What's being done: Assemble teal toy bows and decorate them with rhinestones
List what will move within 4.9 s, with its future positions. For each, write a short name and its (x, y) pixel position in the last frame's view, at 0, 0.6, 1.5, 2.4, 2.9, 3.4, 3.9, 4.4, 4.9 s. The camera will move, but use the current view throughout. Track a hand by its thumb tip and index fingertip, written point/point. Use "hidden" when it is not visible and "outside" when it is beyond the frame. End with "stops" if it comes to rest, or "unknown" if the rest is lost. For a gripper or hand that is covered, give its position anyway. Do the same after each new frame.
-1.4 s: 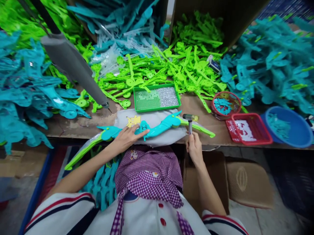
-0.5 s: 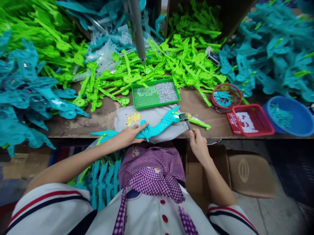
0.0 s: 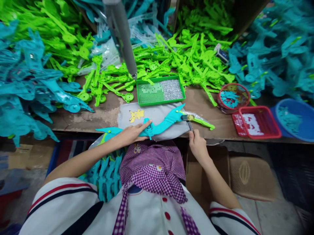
teal toy bow with green limbs: (148, 129) (149, 130) (148, 130) (150, 125) (159, 122) (169, 116) (166, 117) (169, 115) (173, 114)
small hammer with black handle: (190, 127) (197, 128) (209, 126) (294, 104) (227, 128) (188, 135) (162, 137) (159, 140) (153, 129)
left hand: (147, 137)/(151, 122) (147, 139)/(154, 127) (147, 138)/(153, 126) (149, 132)/(153, 117) (158, 131)/(163, 118) (156, 133)/(161, 130) (78, 145)/(87, 148) (95, 141)/(93, 142) (111, 135)/(113, 142)
right hand: (190, 132)/(189, 134) (195, 132)/(193, 136) (206, 127)/(203, 133) (302, 106)/(249, 110) (237, 128)/(217, 133) (188, 131)/(183, 139) (161, 135)/(161, 142) (157, 140)/(158, 145) (149, 130)/(152, 134)

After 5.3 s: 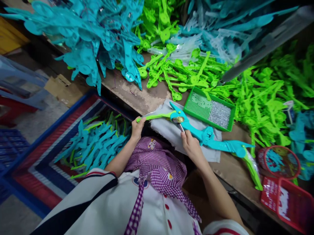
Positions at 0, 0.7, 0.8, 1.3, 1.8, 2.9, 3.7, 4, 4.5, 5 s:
teal toy bow with green limbs: (208, 136) (210, 138) (210, 137) (210, 137) (210, 136) (209, 138) (209, 136) (206, 133) (205, 124) (200, 126)
small hammer with black handle: (184, 133) (186, 127) (187, 126) (187, 127) (187, 127) (166, 124) (161, 94) (160, 89) stops
left hand: (145, 117)/(141, 123) (147, 114)/(144, 120) (147, 114)/(143, 120) (147, 114)/(143, 121) (147, 115)/(143, 121) (147, 114)/(144, 121) (145, 118)/(143, 119) (134, 115)/(129, 123) (138, 85)/(131, 91) (187, 123)/(190, 118)
right hand: (181, 133)/(181, 138) (182, 126)/(182, 132) (182, 126)/(183, 132) (182, 127)/(184, 133) (185, 127)/(187, 131) (163, 124)/(166, 127) (161, 85)/(162, 81) (198, 135)/(197, 125) (203, 126)/(201, 121) (213, 137)/(225, 124)

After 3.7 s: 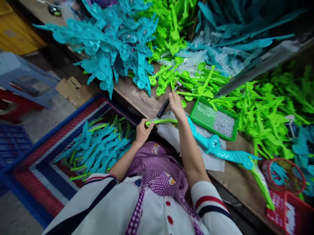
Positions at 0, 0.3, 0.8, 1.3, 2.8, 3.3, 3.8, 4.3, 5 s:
teal toy bow with green limbs: (213, 144) (212, 141) (214, 133) (212, 136) (194, 134) (202, 133) (205, 134) (200, 133) (198, 135)
left hand: (153, 123)/(150, 124) (145, 120)/(139, 127) (153, 94)/(145, 98) (193, 131)/(196, 126) (186, 129)/(182, 124) (189, 127)/(185, 132) (185, 122)/(180, 119) (172, 124)/(169, 123) (169, 131)/(169, 126)
right hand: (170, 93)/(170, 89) (205, 143)/(203, 133) (209, 134)/(207, 129) (219, 146)/(230, 134) (240, 178)/(246, 175) (241, 158)/(252, 151) (246, 152)/(246, 146) (242, 148)/(241, 143) (202, 136)/(197, 131)

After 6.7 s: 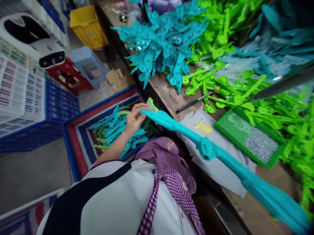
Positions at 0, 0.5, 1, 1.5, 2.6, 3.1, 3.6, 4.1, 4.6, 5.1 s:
teal toy bow with green limbs: (207, 149) (122, 137) (122, 140) hidden hidden hidden hidden hidden hidden hidden
teal bow half shell: hidden hidden hidden hidden (170, 58) (223, 58) (198, 111) (199, 148) (196, 155) (214, 147)
left hand: (148, 114)/(149, 109) (100, 136)/(103, 136) (119, 137)/(119, 135) (184, 73)/(178, 61) (172, 66)/(173, 50) (185, 92)/(188, 79) (179, 127)/(181, 117) (171, 141)/(182, 135) (176, 147)/(190, 145) (190, 135)/(208, 134)

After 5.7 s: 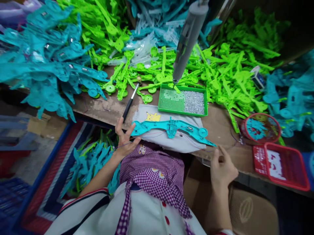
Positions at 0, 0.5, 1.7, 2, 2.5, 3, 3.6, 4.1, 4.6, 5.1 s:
small hammer with black handle: (131, 101) (131, 101) (131, 101) (131, 98) (130, 87) (124, 79) (121, 80) stops
teal bow half shell: (171, 127) (178, 124) (179, 126) (179, 124) (178, 121) (175, 119) (176, 121) (179, 121) (180, 120) (182, 124)
green plastic bow limb: (141, 94) (141, 94) (141, 94) (141, 94) (141, 94) (141, 91) (134, 101) (138, 101) (141, 98) (141, 98)
left hand: (141, 137)/(136, 125) (128, 153)/(130, 147) (133, 140)/(138, 135) (129, 113)/(125, 105) (125, 94)/(125, 89) (117, 84)/(117, 81) (137, 118)/(137, 115) (137, 117)/(136, 115) (136, 117)/(133, 112) (131, 116)/(125, 109)
right hand: (215, 148)/(218, 145) (184, 130)/(194, 122) (184, 129)/(193, 120) (186, 132)/(198, 119) (154, 125)/(153, 122) (143, 104)/(142, 98) (143, 113)/(138, 107) (143, 114)/(138, 106) (222, 106)/(217, 106) (233, 93)/(242, 93)

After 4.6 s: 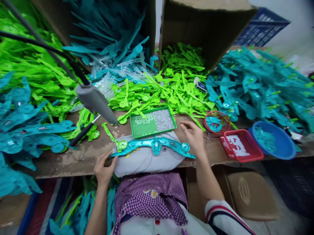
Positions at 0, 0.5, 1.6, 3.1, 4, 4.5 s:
green plastic bow limb: (113, 138) (113, 138) (113, 138) (109, 153) (106, 153) (118, 154)
green plastic bow limb: hidden (197, 111) (189, 134) (192, 138) stops
left hand: (116, 156)/(111, 152) (111, 157)/(102, 153) (113, 156)/(112, 155) (132, 160)/(134, 159) (125, 161)/(126, 158) (108, 143)/(111, 139)
right hand: (181, 123)/(179, 122) (186, 107)/(193, 103) (184, 144)/(189, 142) (135, 167)/(134, 148) (117, 163)/(123, 157) (112, 145)/(116, 147)

